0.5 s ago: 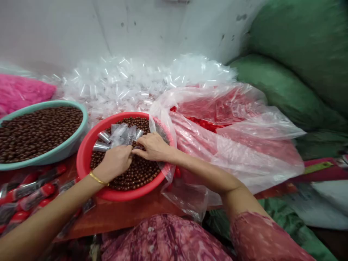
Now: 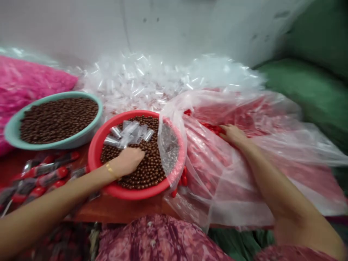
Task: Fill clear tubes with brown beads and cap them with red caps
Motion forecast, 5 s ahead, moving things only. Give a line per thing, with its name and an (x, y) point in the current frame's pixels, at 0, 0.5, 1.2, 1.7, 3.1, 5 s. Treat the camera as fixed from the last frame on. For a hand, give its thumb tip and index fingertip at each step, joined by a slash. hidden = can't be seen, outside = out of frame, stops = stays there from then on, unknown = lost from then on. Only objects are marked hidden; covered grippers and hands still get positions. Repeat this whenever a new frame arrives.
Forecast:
clear plastic tube: hidden (143, 145) (132, 149) (135, 147) (134, 150) hidden
red cap: hidden (241, 120) (142, 131) (140, 134) (138, 145) hidden
left hand: (138, 157)/(140, 162) (145, 152)/(147, 146) (138, 153)/(140, 151) (140, 155)/(141, 150) (141, 158)/(139, 154) unknown
right hand: (220, 133)/(218, 131) (230, 121)/(234, 128) (136, 139)/(144, 136) (138, 140)/(143, 142) (143, 154)/(129, 141) unknown

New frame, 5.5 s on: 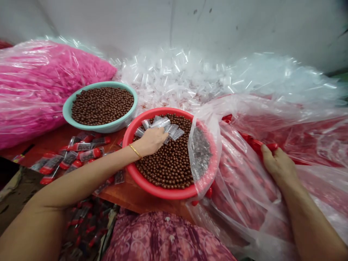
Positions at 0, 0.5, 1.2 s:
red cap: hidden (268, 145) (295, 133)
left hand: (163, 138)/(165, 137) (170, 152)/(169, 155) (177, 147)/(180, 143)

